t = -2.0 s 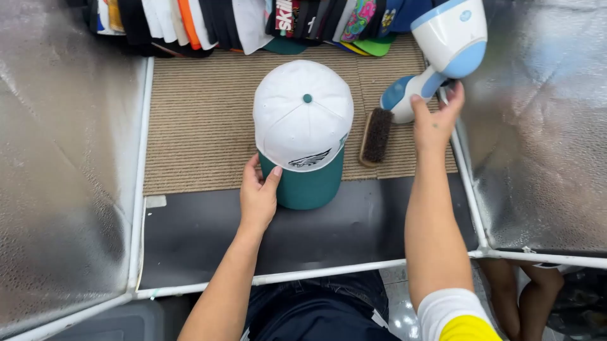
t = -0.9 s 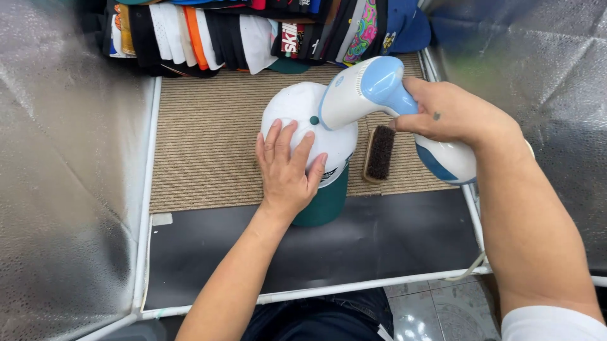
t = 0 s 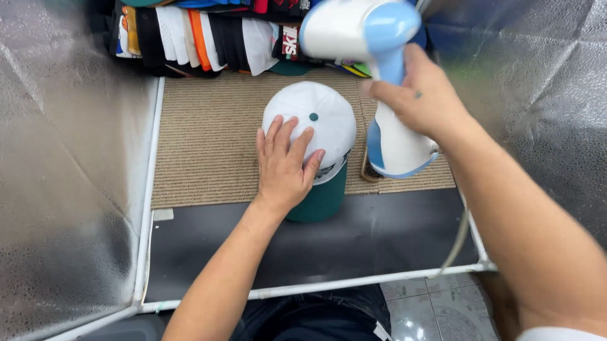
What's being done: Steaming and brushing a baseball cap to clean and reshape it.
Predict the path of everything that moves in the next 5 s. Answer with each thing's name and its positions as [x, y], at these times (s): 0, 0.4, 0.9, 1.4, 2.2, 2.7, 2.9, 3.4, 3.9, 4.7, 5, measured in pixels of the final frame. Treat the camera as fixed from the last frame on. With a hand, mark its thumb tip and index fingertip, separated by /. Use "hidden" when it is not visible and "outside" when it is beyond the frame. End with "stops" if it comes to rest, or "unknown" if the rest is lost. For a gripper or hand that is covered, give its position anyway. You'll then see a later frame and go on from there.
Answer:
white baseball cap with green brim: [312, 150] [315, 218] [315, 218] [309, 147] [309, 147] [310, 144] [308, 146] [308, 143] [308, 143] [305, 137] [305, 137]
white and blue handheld steamer: [384, 76] [352, 98] [253, 77] [246, 65] [272, 52] [224, 69] [232, 69] [181, 140] [305, 211] [303, 217] [304, 216]
wooden brush with dark bristles: [368, 169] [368, 169] [368, 169] [368, 169] [368, 169] [368, 169] [368, 169] [368, 169] [361, 135] [295, 90] [302, 76]
left hand: [321, 153]/[311, 132] [348, 117]/[317, 49] [266, 90]/[244, 50] [259, 84]/[249, 69] [286, 72]/[282, 50] [242, 94]/[224, 77] [259, 92]/[244, 75] [191, 143]/[186, 128] [311, 224]/[324, 174] [311, 227]/[315, 181] [308, 229]/[315, 185]
right hand: [367, 83]/[392, 74] [342, 37]/[377, 1] [246, 135]/[261, 65] [317, 164]/[321, 146] [317, 164]/[321, 146] [318, 165]/[320, 147] [318, 165]/[320, 149] [391, 149]/[400, 137] [366, 162]/[373, 156] [315, 114]/[302, 102] [316, 100]/[312, 93]

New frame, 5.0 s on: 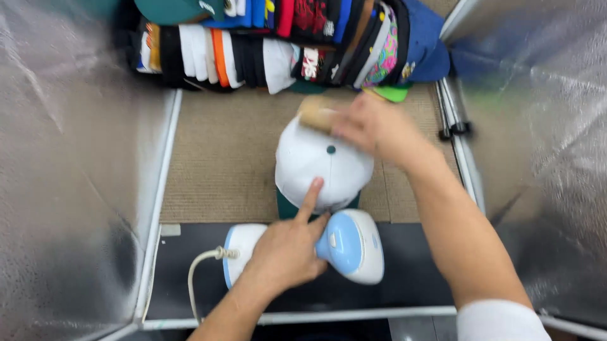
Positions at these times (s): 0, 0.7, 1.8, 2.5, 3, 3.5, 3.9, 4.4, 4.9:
white and blue handheld steamer: [316, 249] [316, 253] [289, 87] [225, 116] [227, 189] [228, 220] [305, 250] [336, 247] [340, 259]
wooden brush with dark bristles: [327, 117] [398, 154] [411, 172] [411, 172] [411, 172] [403, 170] [441, 166] [419, 203] [406, 219]
left hand: [319, 264]/[329, 216] [327, 267]/[336, 227] [309, 100]/[306, 86] [250, 134]/[234, 115] [253, 184]/[228, 173] [250, 230]/[253, 212] [317, 238]/[320, 253] [353, 247]/[353, 239] [357, 255]/[356, 253]
right hand: [336, 129]/[332, 119] [409, 143]/[405, 150] [337, 189]/[345, 177] [339, 190]/[348, 179] [335, 135]/[337, 112] [393, 158]/[415, 150] [456, 161]/[460, 164] [425, 231]/[439, 195] [401, 238]/[414, 210]

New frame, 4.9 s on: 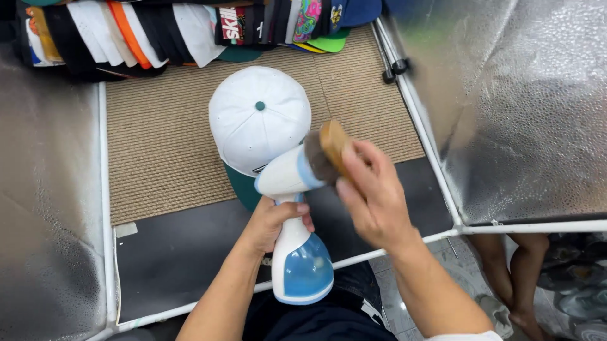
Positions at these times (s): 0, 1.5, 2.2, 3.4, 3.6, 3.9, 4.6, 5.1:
white baseball cap with green brim: [258, 131] [258, 137] [257, 134] [255, 139] [260, 141] [259, 141] [261, 147] [265, 140]
white and blue handheld steamer: [294, 216] [163, 64] [138, 70] [145, 126] [168, 194] [190, 200] [188, 218] [187, 203]
wooden brush with dark bristles: [332, 156] [384, 129] stops
left hand: [308, 208]/[309, 207] [186, 67]/[185, 54] [159, 82]/[158, 68] [149, 128]/[152, 107] [191, 186]/[164, 169] [203, 186]/[202, 177] [202, 206]/[200, 199] [199, 193]/[196, 182]
right hand: [340, 180]/[345, 149] [263, 134]/[295, 90] [262, 134]/[295, 88] [269, 123]/[294, 92] [265, 103]/[281, 69] [270, 100]/[278, 69] [265, 101]/[270, 80] [280, 88]/[291, 70]

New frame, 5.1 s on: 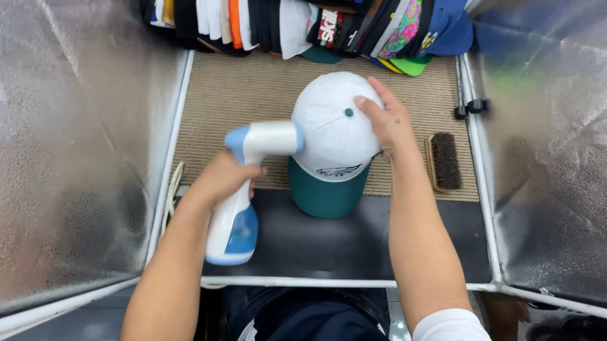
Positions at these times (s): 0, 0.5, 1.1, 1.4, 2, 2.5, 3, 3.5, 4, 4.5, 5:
white and blue handheld steamer: [245, 182] [241, 172] [254, 90] [244, 92] [300, 43] [313, 40] [242, 78] [240, 187] [247, 108] [233, 198] [387, 190]
left hand: [260, 176]/[256, 164] [260, 162]/[255, 158] [276, 97]/[271, 86] [261, 94]/[246, 69] [322, 55]/[322, 39] [344, 59]/[342, 51] [259, 92]/[249, 76] [262, 182]/[248, 171] [265, 115]/[262, 107] [263, 193]/[252, 180] [423, 238]/[417, 209]
right hand: [360, 97]/[373, 82] [354, 98]/[365, 82] [352, 98]/[363, 81] [348, 99]/[359, 81] [376, 95]/[364, 84] [390, 90]/[365, 89] [371, 95]/[366, 84] [364, 92]/[361, 80] [360, 93]/[359, 82] [394, 102]/[394, 93] [389, 234]/[393, 198]

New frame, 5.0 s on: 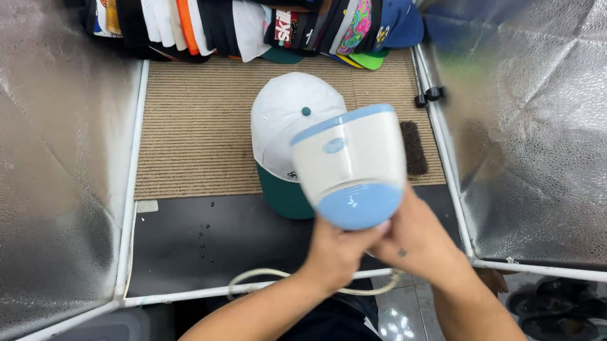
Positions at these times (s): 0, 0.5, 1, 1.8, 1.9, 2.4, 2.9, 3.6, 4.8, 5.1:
white baseball cap with green brim: [283, 142] [304, 144] [302, 140] [300, 140] [300, 140] [300, 141] [300, 140] [307, 141] [303, 143] [301, 144]
white and blue handheld steamer: [349, 180] [436, 109] [417, 97] [399, 76] [411, 88] [369, 79] [389, 81] [401, 149] [388, 195] [390, 161]
left hand: [387, 222]/[378, 195] [299, 128]/[272, 101] [291, 127]/[273, 96] [288, 128]/[274, 100] [289, 129]/[271, 97] [287, 131]/[274, 102] [286, 132]/[275, 104] [294, 111]/[280, 93] [284, 116]/[283, 100] [283, 115]/[284, 101]
right hand: [356, 223]/[356, 188] [421, 134]/[431, 96] [413, 119]/[403, 79] [389, 93]/[408, 59] [408, 105]/[408, 70] [359, 95]/[366, 56] [383, 94]/[388, 58] [382, 151]/[386, 153] [381, 172]/[373, 183] [381, 140]/[373, 152]

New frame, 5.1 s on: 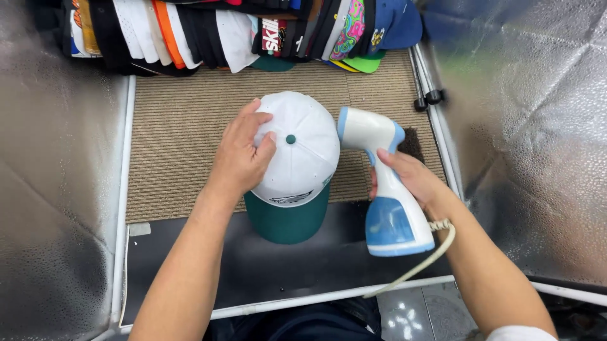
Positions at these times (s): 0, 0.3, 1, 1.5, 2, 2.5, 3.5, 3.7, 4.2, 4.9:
white baseball cap with green brim: [290, 166] [290, 167] [290, 166] [289, 167] [295, 166] [296, 164] [286, 144] [286, 144] [284, 133] [276, 126]
white and blue handheld steamer: [387, 175] [398, 158] [366, 95] [401, 166] [374, 138] [390, 187] [361, 171] [388, 166] [275, 223] [269, 210]
left hand: [271, 135]/[271, 119] [272, 137]/[271, 118] [271, 139]/[269, 114] [262, 133]/[265, 112] [266, 129]/[264, 111] [282, 148]/[261, 118] [281, 140]/[267, 112] [268, 142]/[258, 114] [298, 250]/[289, 234] [286, 216]/[254, 188]
right hand: [376, 154]/[369, 166] [381, 156]/[389, 142] [347, 98]/[357, 105] [380, 167]/[381, 166] [369, 154]/[392, 135] [382, 197]/[411, 188] [346, 184]/[382, 172] [360, 172]/[407, 142] [307, 270]/[286, 251] [286, 90]/[286, 73]

